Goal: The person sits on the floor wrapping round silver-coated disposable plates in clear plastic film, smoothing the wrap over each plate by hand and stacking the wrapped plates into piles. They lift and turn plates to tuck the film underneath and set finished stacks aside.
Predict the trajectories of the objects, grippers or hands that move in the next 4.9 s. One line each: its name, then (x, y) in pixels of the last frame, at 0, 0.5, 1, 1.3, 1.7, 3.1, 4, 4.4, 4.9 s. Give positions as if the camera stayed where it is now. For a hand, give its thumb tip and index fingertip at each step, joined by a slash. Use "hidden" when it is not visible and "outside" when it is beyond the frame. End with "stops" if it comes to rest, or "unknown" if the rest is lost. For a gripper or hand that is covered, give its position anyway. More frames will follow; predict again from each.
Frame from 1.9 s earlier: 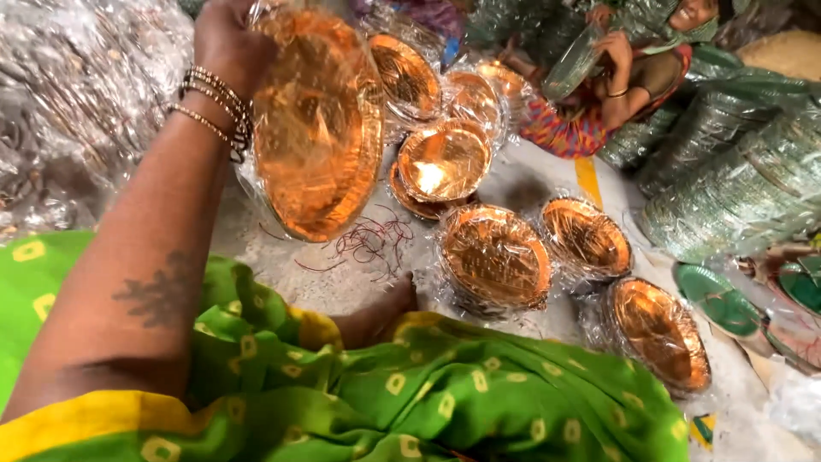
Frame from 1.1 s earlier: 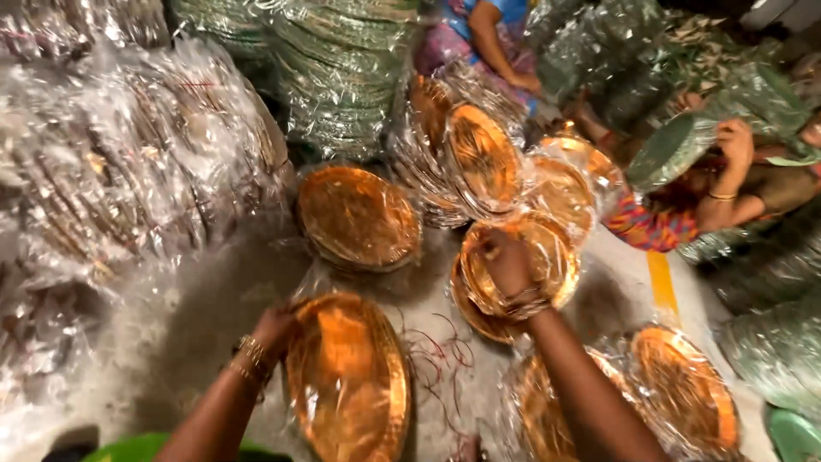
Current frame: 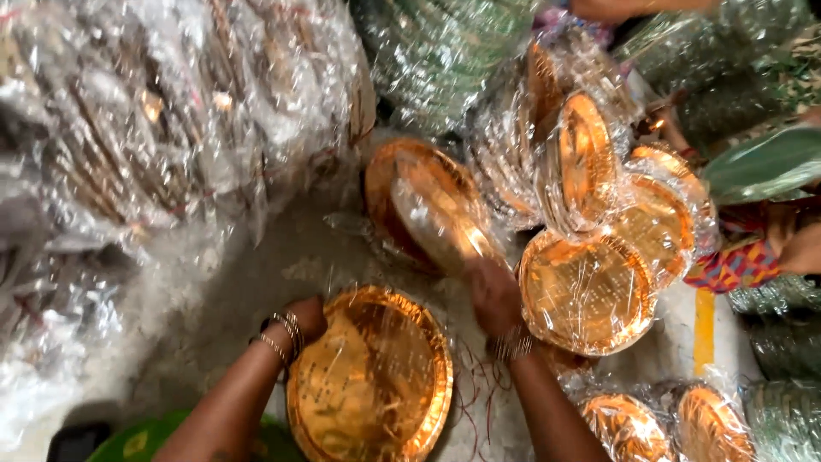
plastic-wrapped pack of gold plates: (443, 216) (387, 390) (388, 378) (388, 373) (387, 372) (366, 388) hidden hidden hidden
plastic-wrapped pack of gold plates: (400, 193) (400, 193) (400, 193) (400, 193) (400, 193) (397, 255) (378, 368) (385, 364) (382, 358)
left hand: (319, 318)/(321, 313) (338, 314)/(330, 318) (328, 327)/(330, 317) (325, 327)/(325, 317) (328, 321)/(327, 313) (340, 249)/(336, 260) (327, 310)/(331, 306) (331, 317)/(335, 307) (339, 308)/(342, 295)
right hand: (474, 267)/(468, 266) outside/(349, 460) (375, 378)/(391, 336) (365, 380)/(384, 333) (342, 391)/(366, 344) (435, 332)/(427, 324) (364, 354)/(378, 311) (352, 361)/(372, 319) (319, 386)/(349, 336)

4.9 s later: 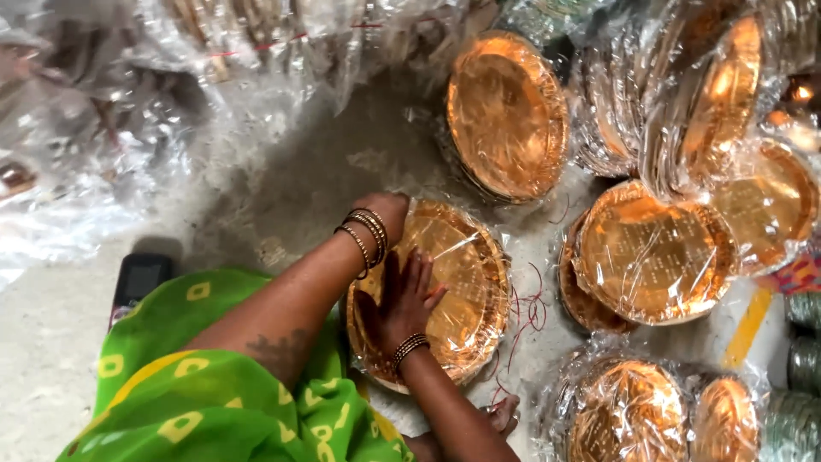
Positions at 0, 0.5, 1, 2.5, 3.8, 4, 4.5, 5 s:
plastic-wrapped pack of gold plates: (507, 117) (507, 117) (507, 117) (517, 106) (472, 270) (461, 289) (438, 294) (438, 287)
left hand: (393, 221)/(398, 207) (384, 221)/(392, 211) (386, 224)/(393, 215) (408, 239)/(426, 196) (411, 212)/(407, 206) (395, 227)/(399, 211) (398, 211)/(410, 201) (399, 209)/(416, 196)
right hand: (358, 293)/(397, 252) (359, 298)/(398, 255) (408, 298)/(447, 267) (469, 176)/(483, 168) (430, 360)/(427, 323) (401, 372)/(404, 345) (365, 353)/(383, 329) (418, 265)/(450, 228)

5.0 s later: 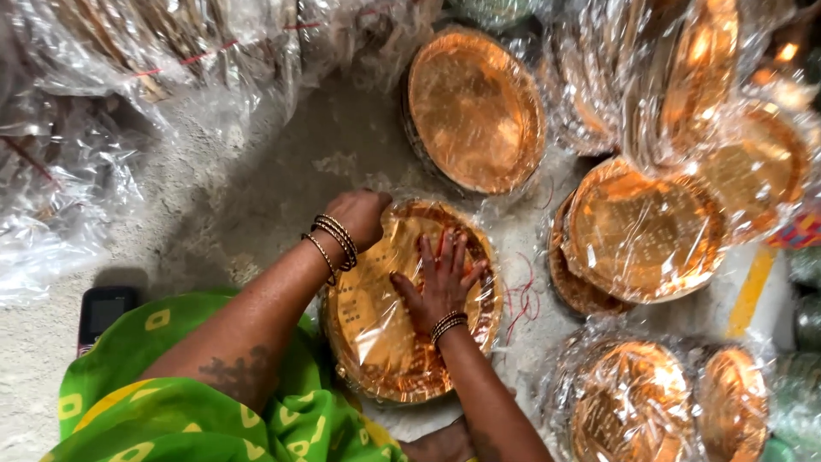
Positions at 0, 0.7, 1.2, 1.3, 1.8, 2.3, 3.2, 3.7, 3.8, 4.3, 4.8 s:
plastic-wrapped pack of gold plates: (475, 110) (475, 110) (475, 110) (475, 110) (475, 110) (479, 111) (418, 316) (401, 315) (405, 313) (422, 295) (427, 306)
left hand: (369, 220)/(387, 205) (374, 217)/(378, 211) (370, 223)/(375, 213) (370, 223)/(376, 213) (367, 230)/(375, 220) (371, 233)/(378, 217) (392, 243)/(423, 201) (371, 231)/(380, 221) (369, 228)/(379, 221) (377, 228)/(378, 223) (384, 295)/(417, 236)
right hand: (395, 275)/(426, 235) (350, 307)/(381, 259) (348, 314)/(381, 265) (351, 318)/(383, 265) (398, 296)/(431, 255) (470, 179)/(476, 172) (395, 381)/(383, 359) (354, 381)/(362, 351) (367, 346)/(384, 306) (378, 300)/(404, 246) (376, 299)/(402, 251)

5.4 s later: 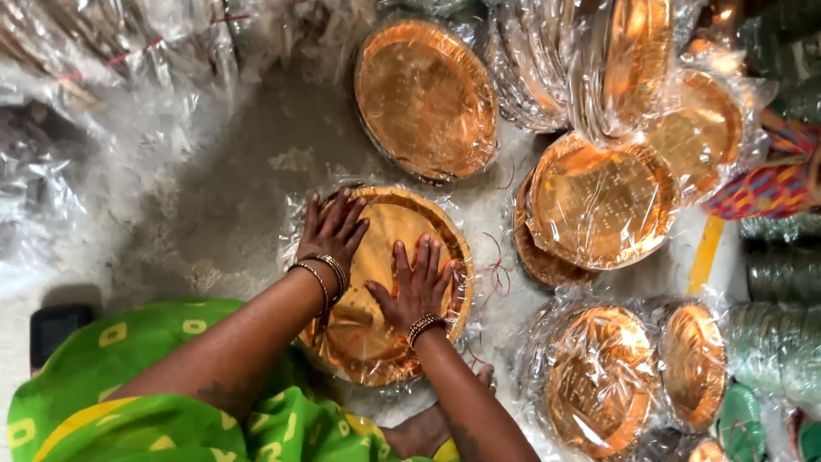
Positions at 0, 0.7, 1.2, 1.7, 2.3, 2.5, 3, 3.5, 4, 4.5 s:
plastic-wrapped pack of gold plates: (382, 284) (393, 290) (391, 289) (393, 296) (405, 286) (404, 289) (399, 295) (379, 304) stops
plastic-wrapped pack of gold plates: (426, 100) (426, 100) (426, 100) (426, 100) (426, 100) (426, 100) (426, 100) (454, 89) (438, 83) (415, 160)
left hand: (348, 265)/(368, 219) (356, 269)/(377, 221) (348, 274)/(376, 220) (344, 302)/(372, 229) (338, 213)/(345, 176) (350, 203)/(343, 169) (387, 207)/(378, 181) (375, 176)/(366, 155) (378, 167)/(363, 145) (367, 168)/(355, 161)
right hand: (370, 288)/(400, 245) (335, 326)/(373, 263) (342, 358)/(366, 274) (407, 292)/(412, 270) (369, 288)/(408, 247) (351, 299)/(391, 255) (354, 296)/(389, 254) (393, 142)/(414, 113) (460, 148)/(464, 139) (409, 230)/(411, 223)

